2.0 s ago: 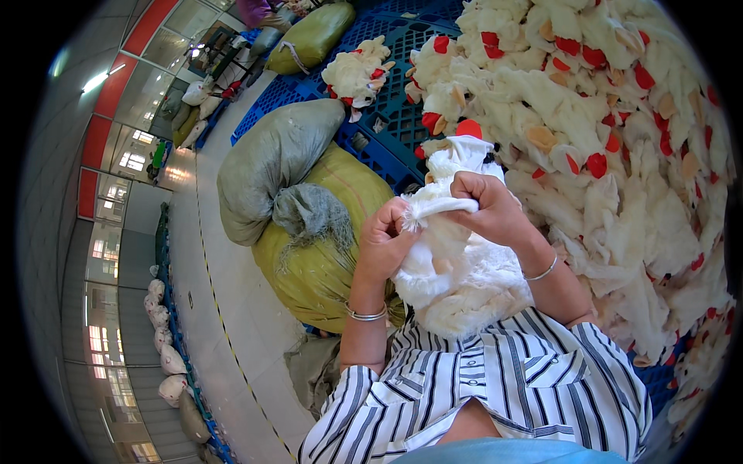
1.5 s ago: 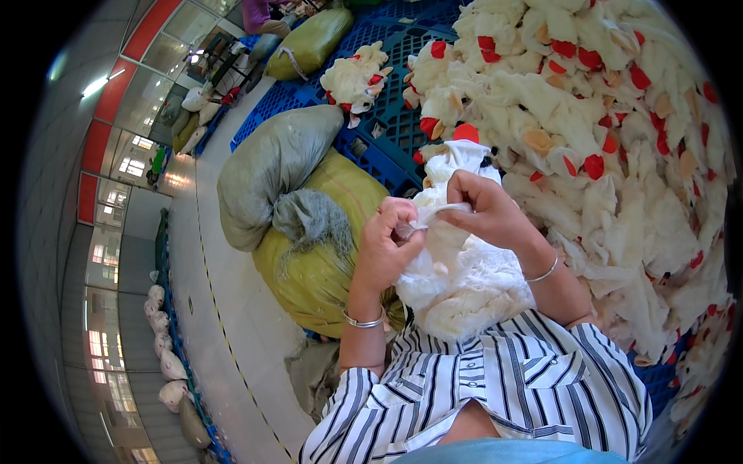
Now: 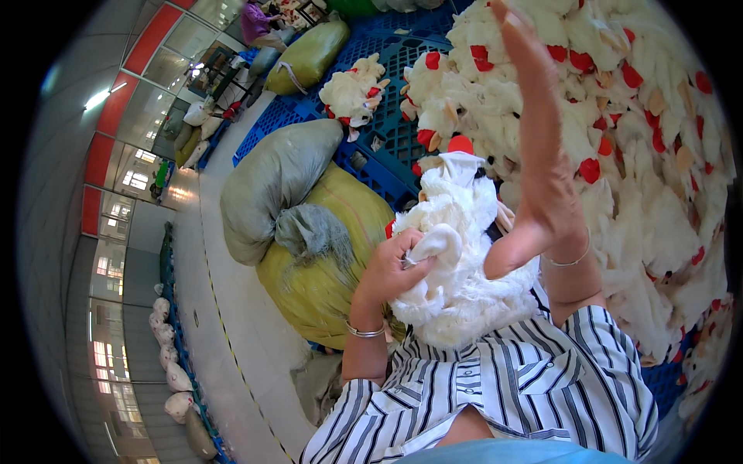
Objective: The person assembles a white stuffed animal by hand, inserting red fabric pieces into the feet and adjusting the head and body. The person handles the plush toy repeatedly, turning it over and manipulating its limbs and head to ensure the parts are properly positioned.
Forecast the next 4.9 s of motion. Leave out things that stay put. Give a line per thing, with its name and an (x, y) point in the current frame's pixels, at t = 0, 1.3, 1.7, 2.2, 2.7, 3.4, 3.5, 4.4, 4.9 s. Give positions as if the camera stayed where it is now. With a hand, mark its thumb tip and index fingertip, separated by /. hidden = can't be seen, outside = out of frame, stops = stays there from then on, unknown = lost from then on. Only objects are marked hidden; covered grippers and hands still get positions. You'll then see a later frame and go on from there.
white plush lamb skin with red feet: (447, 232) (446, 244) (444, 247) (445, 255) (443, 255) (442, 257) (441, 257) (411, 265) (411, 265)
left hand: (432, 263)/(430, 251) (433, 259)/(432, 253) (430, 259)/(428, 253) (432, 259)/(430, 255) (422, 253)/(429, 249) (423, 255)/(427, 253) (424, 254)/(426, 255) (395, 222)/(385, 187) (386, 188)/(374, 115)
right hand: (449, 244)/(463, 68) (447, 268)/(426, 221) (433, 263)/(419, 214) (431, 253)/(419, 223) (430, 251)/(423, 237) (433, 252)/(425, 239) (432, 253)/(425, 240) (427, 225)/(391, 174) (426, 217)/(333, 172)

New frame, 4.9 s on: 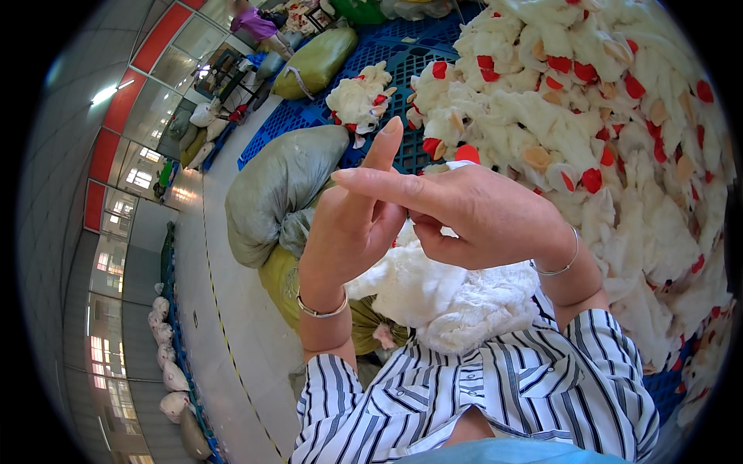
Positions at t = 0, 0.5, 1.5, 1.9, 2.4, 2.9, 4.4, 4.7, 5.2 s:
white plush lamb skin with red feet: (481, 307) (481, 307) (481, 307) (479, 301) (408, 215) (393, 271) (443, 261) (434, 276) (428, 285)
left hand: (396, 193)/(388, 122) (401, 203)/(401, 147) (378, 256)/(378, 244) (401, 260)/(406, 251) (398, 266)/(397, 249) (358, 278)/(372, 256) (368, 276)/(398, 250) (429, 238)/(433, 228) (397, 249)/(395, 225)
right hand: (434, 221)/(349, 175) (431, 228)/(360, 181) (487, 162)/(486, 128) (450, 313)/(447, 298) (441, 188)/(437, 175) (448, 309)/(454, 303) (432, 217)/(439, 191) (419, 239)/(434, 215) (432, 250)/(422, 229)

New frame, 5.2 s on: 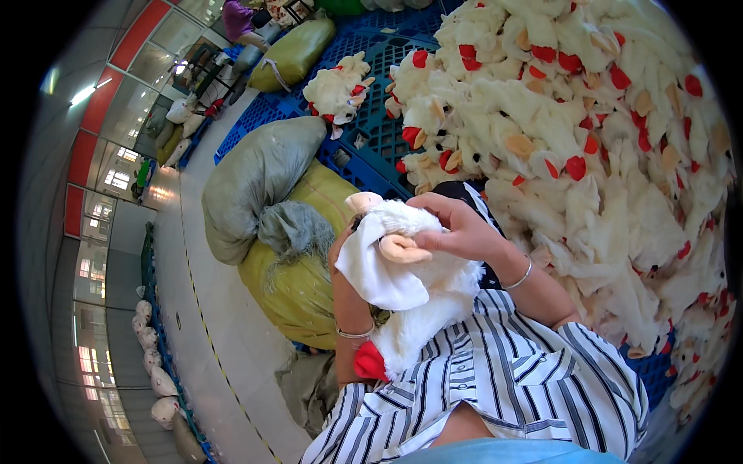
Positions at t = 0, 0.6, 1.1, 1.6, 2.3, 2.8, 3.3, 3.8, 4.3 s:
white plush lamb skin with red feet: (416, 276) (430, 269) (430, 271) (431, 277) (431, 263) (448, 265) (428, 274) (408, 250) (394, 256)
left hand: (379, 240)/(376, 215) (407, 264)/(404, 235) (383, 246)/(383, 228) (391, 248)/(392, 241) (395, 248)/(397, 235) (409, 295)/(420, 271) (388, 229)/(385, 210) (319, 223)/(326, 209) (225, 277)/(239, 267)
right hand: (416, 239)/(405, 218) (439, 216)/(443, 199) (447, 214)/(429, 216) (442, 242)/(433, 237) (452, 215)/(441, 201) (458, 168)/(449, 160) (417, 204)/(414, 199) (417, 187)/(412, 186) (428, 111)/(412, 109)

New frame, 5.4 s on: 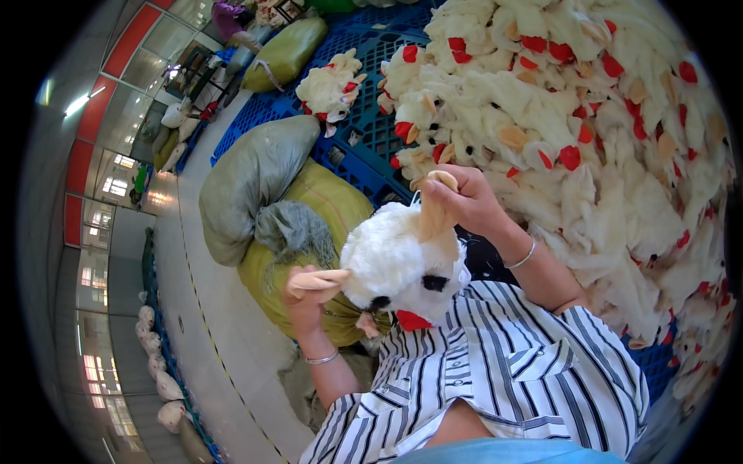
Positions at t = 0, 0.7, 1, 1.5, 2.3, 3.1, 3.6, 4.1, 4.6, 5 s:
white plush lamb skin with red feet: (404, 264) (411, 257) (418, 261) (422, 262) (401, 252) (415, 256) (394, 220) (418, 245) (410, 227) (407, 228)
left hand: (314, 277)/(316, 285) (325, 277)/(332, 270) (362, 284)/(353, 293) (367, 279)/(368, 275) (356, 222)/(371, 212) (388, 225)/(396, 214) (330, 164)/(337, 162) (376, 254)/(371, 242) (296, 250)/(303, 247) (297, 264)/(299, 257)
right hand: (436, 170)/(437, 182) (443, 162)/(442, 175) (433, 180)/(437, 192) (428, 178)/(427, 187) (409, 226)/(409, 216) (415, 224)/(403, 229) (423, 125)/(409, 152) (419, 250)/(410, 229) (490, 135)/(482, 125) (478, 145)/(477, 140)

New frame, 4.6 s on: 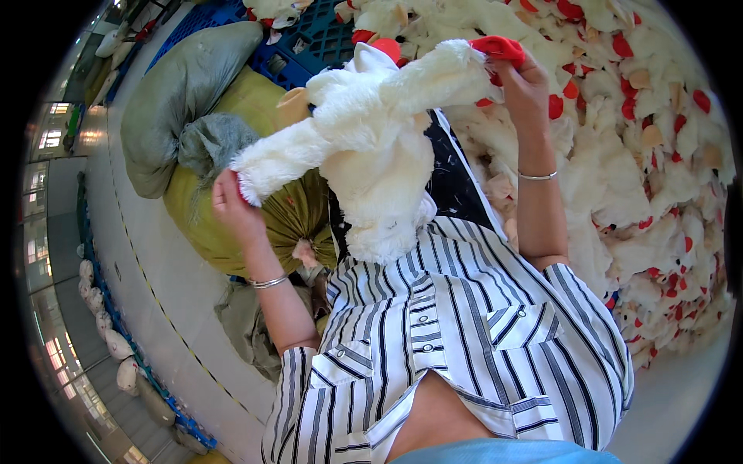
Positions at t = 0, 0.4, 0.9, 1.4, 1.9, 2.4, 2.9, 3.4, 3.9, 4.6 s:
white plush lamb skin with red feet: (374, 145) (372, 146) (382, 173) (389, 169) (391, 171) (390, 169) (395, 170) (395, 167) (397, 167) (382, 155)
left hand: (223, 174)/(231, 169) (225, 192)/(227, 183) (372, 93)/(373, 84) (382, 109)/(380, 102) (393, 118)/(384, 105) (399, 131)/(397, 114) (398, 127)/(391, 120) (389, 119)/(389, 113) (403, 126)/(403, 117) (346, 176)/(327, 150)
right hand: (493, 58)/(486, 44) (479, 63)/(477, 58) (387, 113)/(388, 90) (393, 120)/(406, 117) (413, 118)/(414, 106) (420, 106)/(415, 108) (410, 130)/(413, 117) (433, 109)/(444, 107) (429, 120)/(451, 105) (484, 117)/(473, 114)

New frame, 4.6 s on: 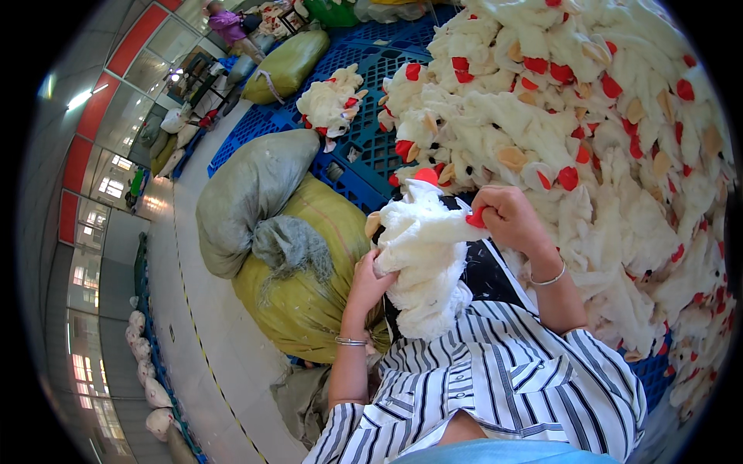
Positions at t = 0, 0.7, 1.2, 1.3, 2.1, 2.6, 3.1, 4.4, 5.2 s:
left hand: (397, 272)/(382, 251) (352, 275)/(351, 271) (341, 271)/(343, 267) (342, 271)/(342, 267) (346, 273)/(350, 268) (409, 275)/(407, 265) (404, 272)/(401, 264) (414, 267)/(416, 260) (413, 260)/(413, 257)
right hand: (492, 211)/(483, 211) (495, 200)/(490, 199) (471, 207)/(477, 209) (470, 208)/(477, 214) (478, 211)/(467, 209) (417, 264)/(420, 255) (425, 256)/(422, 249) (428, 265)/(433, 261) (427, 252)/(426, 244)

